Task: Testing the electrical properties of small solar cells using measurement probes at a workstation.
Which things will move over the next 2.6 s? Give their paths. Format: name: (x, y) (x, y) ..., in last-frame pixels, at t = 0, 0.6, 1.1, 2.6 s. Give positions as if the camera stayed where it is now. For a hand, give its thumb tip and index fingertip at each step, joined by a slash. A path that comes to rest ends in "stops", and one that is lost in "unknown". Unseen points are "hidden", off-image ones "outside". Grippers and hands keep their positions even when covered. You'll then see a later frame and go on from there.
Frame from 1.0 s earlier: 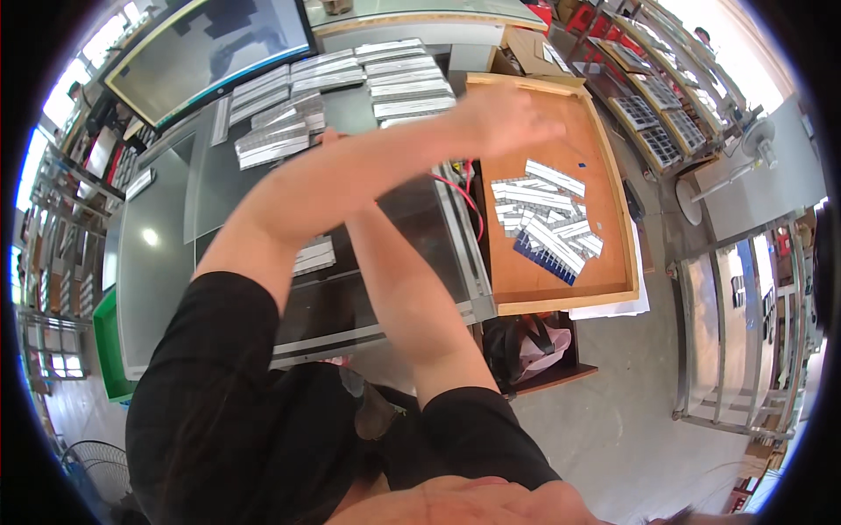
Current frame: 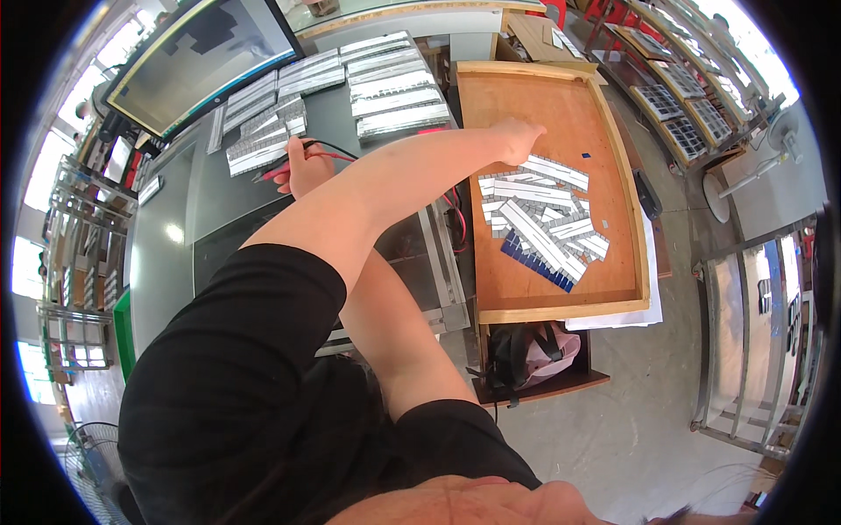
small silver solar cell strip: (259, 159) (259, 158) (260, 158) (264, 197)
left hand: (522, 157)/(541, 132) (460, 111)/(476, 75) (248, 166)/(242, 138) (257, 215)/(254, 188)
right hand: (294, 139)/(289, 154) (299, 142)/(297, 151) (310, 137)/(314, 146) (305, 140)/(309, 147)

